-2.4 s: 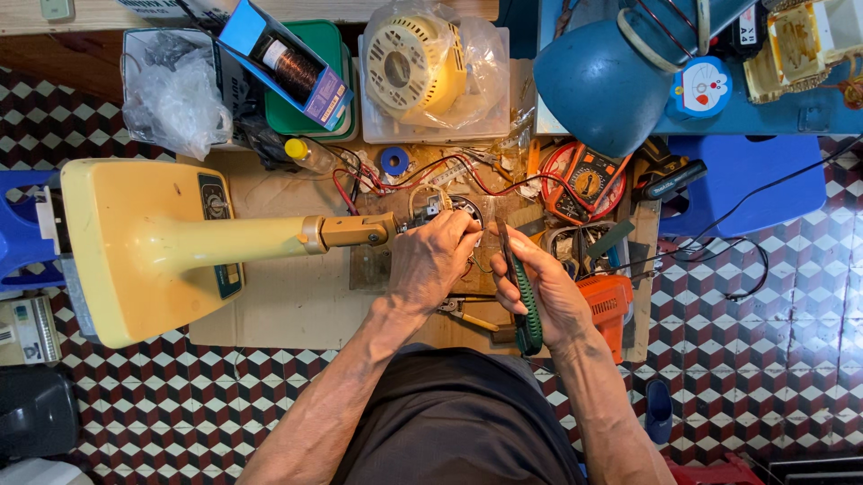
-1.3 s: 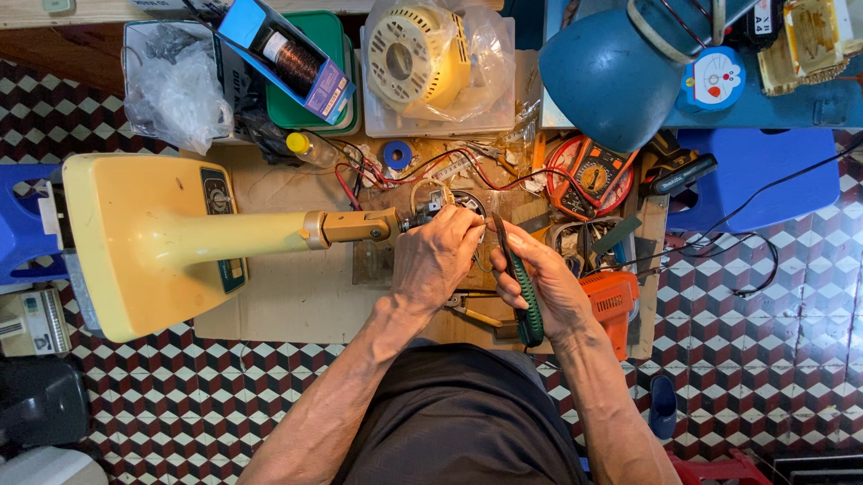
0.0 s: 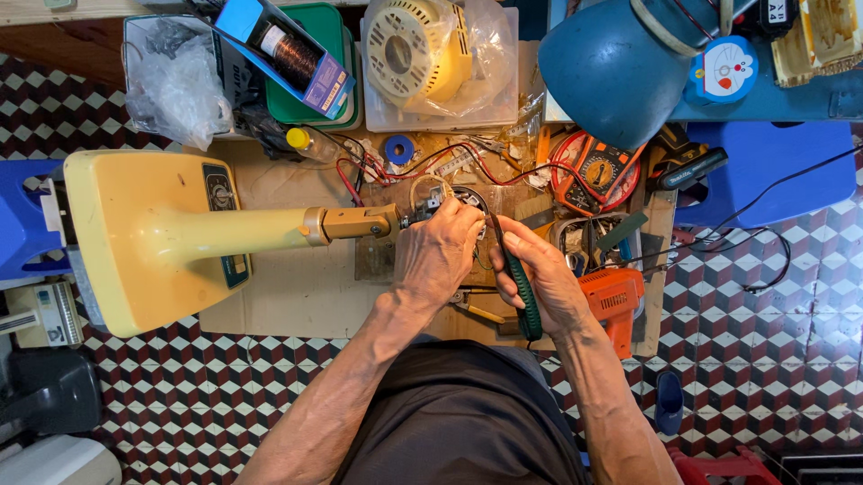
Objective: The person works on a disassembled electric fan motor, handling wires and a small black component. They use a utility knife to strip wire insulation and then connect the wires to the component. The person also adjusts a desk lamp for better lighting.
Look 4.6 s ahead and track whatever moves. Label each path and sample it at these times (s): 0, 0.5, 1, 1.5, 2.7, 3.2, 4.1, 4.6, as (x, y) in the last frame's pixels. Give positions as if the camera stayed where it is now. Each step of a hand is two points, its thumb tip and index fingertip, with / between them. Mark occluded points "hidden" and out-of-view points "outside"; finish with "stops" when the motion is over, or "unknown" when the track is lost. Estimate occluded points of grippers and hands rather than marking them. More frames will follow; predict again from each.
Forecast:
green-handled utility knife: (520, 283) (518, 284) (525, 291) (518, 293) (522, 297) (515, 299) (521, 296) (551, 282)
right hand: (514, 235)/(490, 219) (510, 237)/(491, 219) (525, 240)/(501, 221) (509, 242)/(494, 223) (516, 243)/(494, 226) (501, 244)/(488, 225) (512, 243)/(495, 225) (548, 234)/(541, 217)

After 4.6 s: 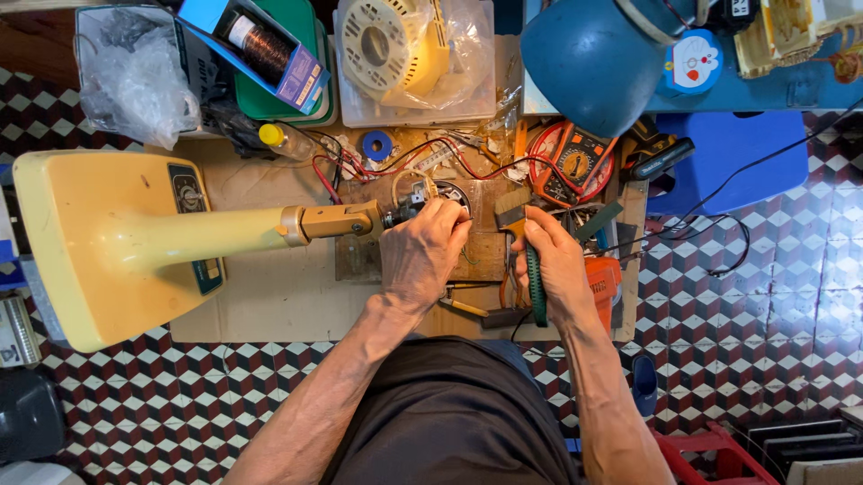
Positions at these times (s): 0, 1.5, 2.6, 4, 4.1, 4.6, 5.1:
short thin wire piece: hidden (479, 227) (477, 223) (483, 225) (497, 232) hidden hidden
left hand: (470, 223)/(460, 221) (466, 231)/(468, 219) (469, 230)/(467, 221) (472, 226)/(468, 214) (469, 227)/(462, 209) (425, 237)/(434, 197) (429, 244)/(428, 198)
right hand: (529, 226)/(521, 210) (493, 220)/(487, 225) (484, 230)/(489, 215) (512, 208)/(500, 217) (534, 205)/(515, 212) (504, 263)/(504, 235) (459, 255)/(456, 238)

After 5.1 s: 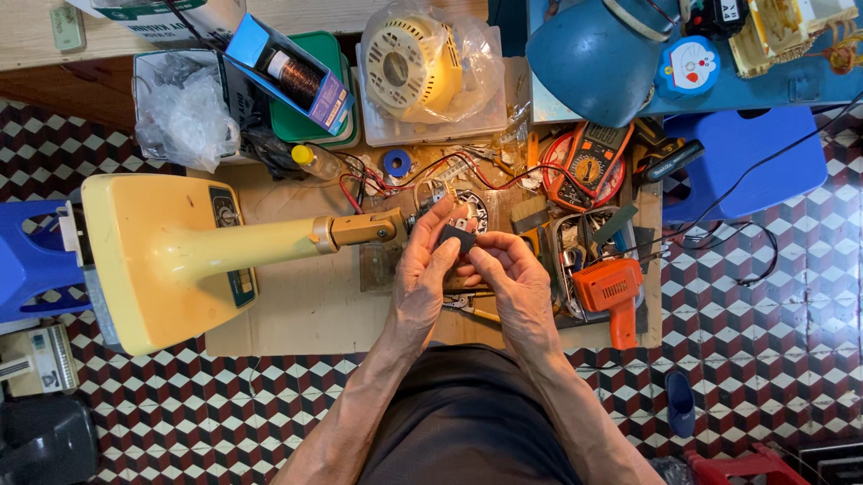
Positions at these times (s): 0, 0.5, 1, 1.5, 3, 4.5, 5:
small black capacitor: (454, 241) (461, 242) (437, 223) (438, 226) (446, 210) (449, 185) (452, 187)
left hand: (450, 243)/(448, 202) (459, 249)/(459, 216) (435, 224)/(438, 211) (422, 222)/(432, 208) (446, 225)/(432, 193) (452, 192)/(449, 180) (452, 195)/(453, 179)
right hand: (479, 253)/(476, 239) (482, 250)/(480, 234) (496, 223)/(494, 210) (471, 232)/(468, 220) (475, 224)/(474, 219) (465, 211)/(458, 209) (464, 212)/(459, 209)

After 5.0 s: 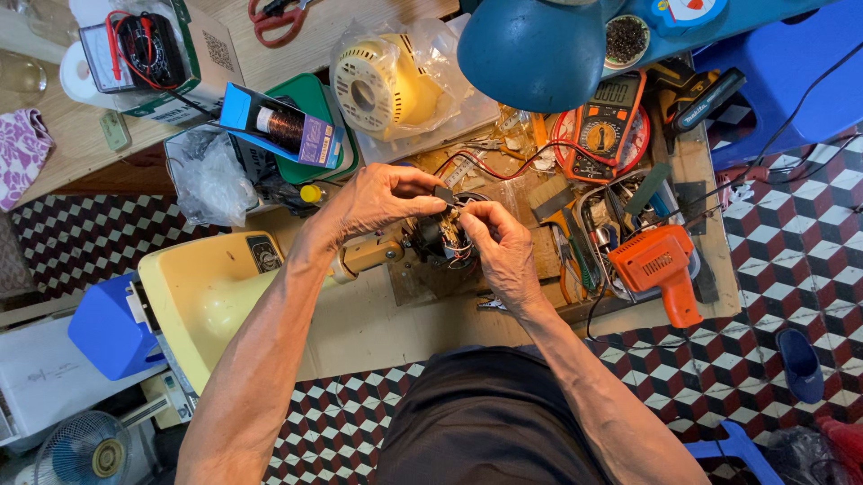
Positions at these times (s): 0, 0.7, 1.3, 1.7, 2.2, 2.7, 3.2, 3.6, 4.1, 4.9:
small black capacitor: (444, 197) (444, 196) (445, 197) (445, 197) (446, 198) (442, 211) (437, 240) (439, 246) (439, 248) (437, 256)
left hand: (442, 207)/(445, 187) (442, 209)/(446, 188) (443, 209)/(449, 186) (444, 210)/(449, 187) (443, 215)/(447, 185) (442, 228)/(439, 189) (449, 258)/(424, 232) (452, 262)/(427, 236) (444, 261)/(424, 241) (444, 271)/(422, 253)
right hand: (464, 218)/(460, 215) (464, 218)/(460, 215) (464, 218)/(460, 215) (464, 218)/(461, 216) (464, 220)/(463, 217) (466, 230)/(464, 223) (466, 242)/(465, 230) (464, 244)/(463, 233) (468, 246)/(463, 234) (483, 255)/(480, 243)

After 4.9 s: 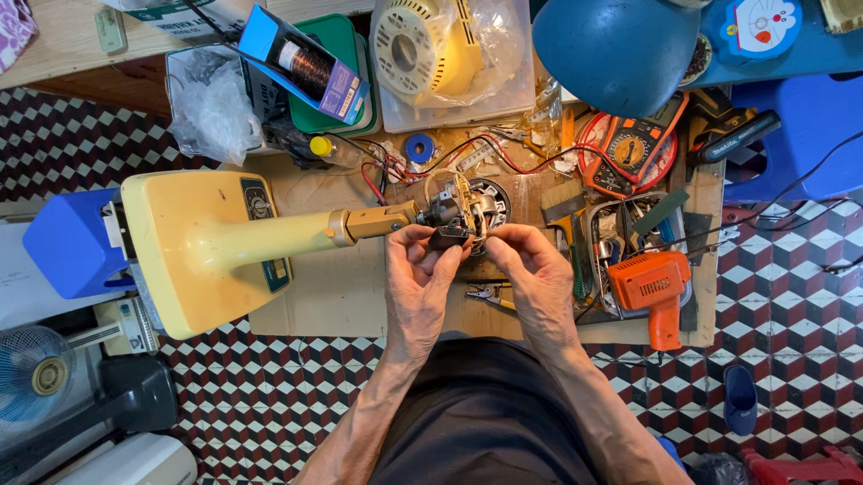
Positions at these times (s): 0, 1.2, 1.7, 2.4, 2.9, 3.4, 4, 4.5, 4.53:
small black capacitor: (448, 238) (475, 245) (493, 226) (491, 228) (491, 232) (486, 228) stops
left hand: (453, 255)/(433, 232) (478, 256)/(462, 243) (494, 242)/(481, 217) (485, 239)/(483, 215) (486, 247)/(485, 215) (485, 247)/(479, 218) (472, 235)/(468, 219) (481, 238)/(469, 220) (484, 241)/(471, 221)
right hand: (495, 246)/(492, 233) (507, 242)/(501, 232) (526, 233)/(517, 228) (520, 247)/(514, 236) (516, 256)/(510, 240) (505, 248)/(509, 230) (506, 248)/(502, 235) stops

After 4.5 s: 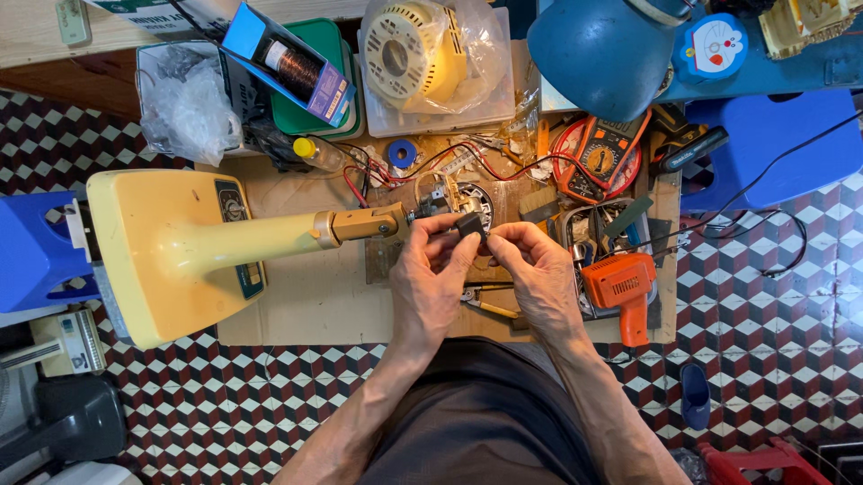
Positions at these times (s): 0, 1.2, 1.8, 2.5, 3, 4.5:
small black capacitor: (469, 226) (481, 241) (440, 220) (433, 226) stops
short thin wire piece: hidden hidden (510, 235) (513, 231) (505, 232) (459, 233)
left hand: (473, 240)/(459, 221) (476, 258)/(477, 237) (436, 222)/(434, 209) (425, 228)/(424, 215) (437, 234)/(429, 209) (436, 242)/(426, 214)
right hand: (495, 243)/(488, 240) (508, 251)/(508, 243) (535, 236)/(518, 229) (523, 220)/(511, 224) (523, 224)/(523, 222) (467, 238)/(466, 224)

